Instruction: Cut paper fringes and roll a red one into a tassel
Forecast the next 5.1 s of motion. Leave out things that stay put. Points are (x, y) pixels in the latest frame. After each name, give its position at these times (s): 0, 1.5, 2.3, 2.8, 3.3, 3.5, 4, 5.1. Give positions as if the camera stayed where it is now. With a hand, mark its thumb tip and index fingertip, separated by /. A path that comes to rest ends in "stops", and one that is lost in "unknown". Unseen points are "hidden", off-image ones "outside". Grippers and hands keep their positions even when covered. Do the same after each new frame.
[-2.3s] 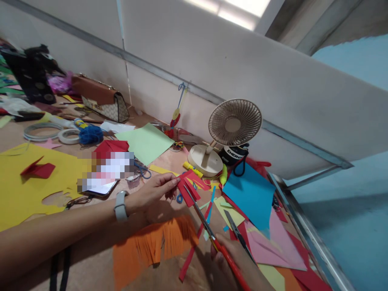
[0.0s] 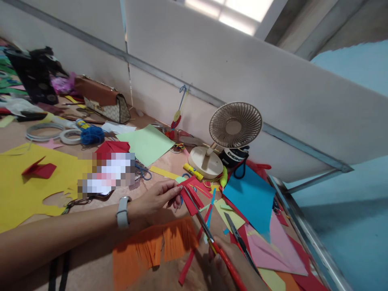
red-handled scissors: hidden (211, 238) (220, 231) (225, 227) (236, 233) (234, 232) (234, 238) (229, 227)
small red paper piece: (192, 199) (191, 198) (189, 190) (186, 184) (200, 217) (200, 219) (198, 224) (187, 191)
left hand: (184, 187)/(181, 198) (183, 187)/(180, 198) (180, 181)/(178, 192) (179, 177)/(180, 187) (189, 211)/(189, 221) (190, 213)/(191, 223) (194, 225)/(190, 240) (185, 196)/(185, 206)

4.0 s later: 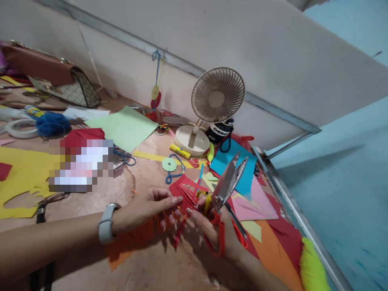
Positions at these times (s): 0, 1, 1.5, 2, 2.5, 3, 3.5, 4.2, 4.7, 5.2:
red-handled scissors: (218, 203) (214, 194) (205, 206) (204, 209) (201, 208) stops
small red paper piece: (186, 196) (172, 169) (166, 157) (168, 163) (172, 165) stops
left hand: (180, 199)/(179, 211) (170, 173)/(171, 183) (164, 162)/(165, 172) (168, 170)/(167, 179) (169, 174)/(170, 182) stops
right hand: (193, 211)/(198, 209) (205, 205)/(203, 206) (207, 221)/(201, 221) (198, 223)/(202, 221) (193, 231)/(205, 219) stops

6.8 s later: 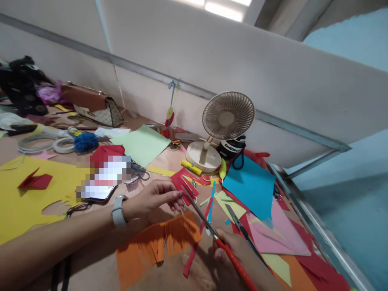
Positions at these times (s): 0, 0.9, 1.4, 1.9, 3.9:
left hand: (182, 193)/(182, 202) (184, 200)/(185, 209) (184, 201)/(185, 210) (182, 202)/(184, 211) (181, 190)/(182, 198)
right hand: (209, 245)/(217, 254) (209, 244)/(206, 234) (209, 245)/(206, 233) (207, 246)/(203, 235) (211, 253)/(210, 247)

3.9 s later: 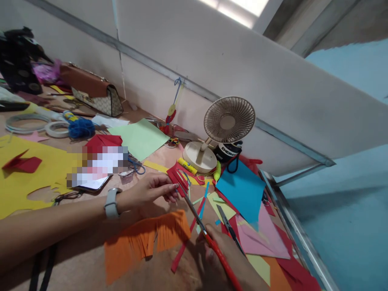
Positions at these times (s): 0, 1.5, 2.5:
right hand: (201, 250)/(200, 244) (195, 254)/(201, 242) (201, 247)/(210, 249)

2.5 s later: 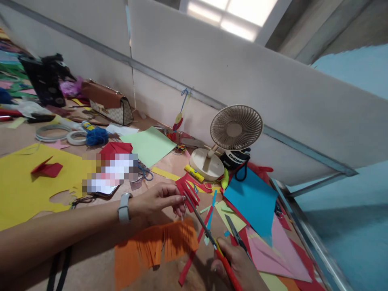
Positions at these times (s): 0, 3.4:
left hand: (186, 198)/(185, 208) (185, 207)/(186, 216)
right hand: (210, 260)/(219, 263) (205, 252)/(203, 240)

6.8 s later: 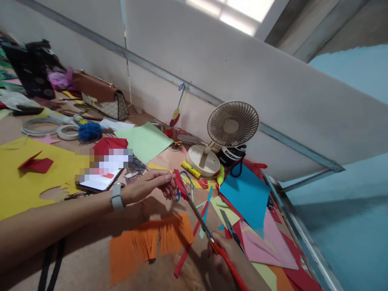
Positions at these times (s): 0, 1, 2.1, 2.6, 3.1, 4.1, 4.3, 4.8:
small red paper piece: (181, 185) (182, 186) (182, 189) (183, 192) (183, 193) (184, 195) stops
left hand: (175, 176)/(176, 191) (176, 176)/(176, 189) (177, 178)/(174, 191) (179, 181)/(175, 194) stops
right hand: (206, 249)/(204, 244) (207, 251)/(212, 260) (205, 250)/(201, 239) (205, 248)/(200, 238) unknown

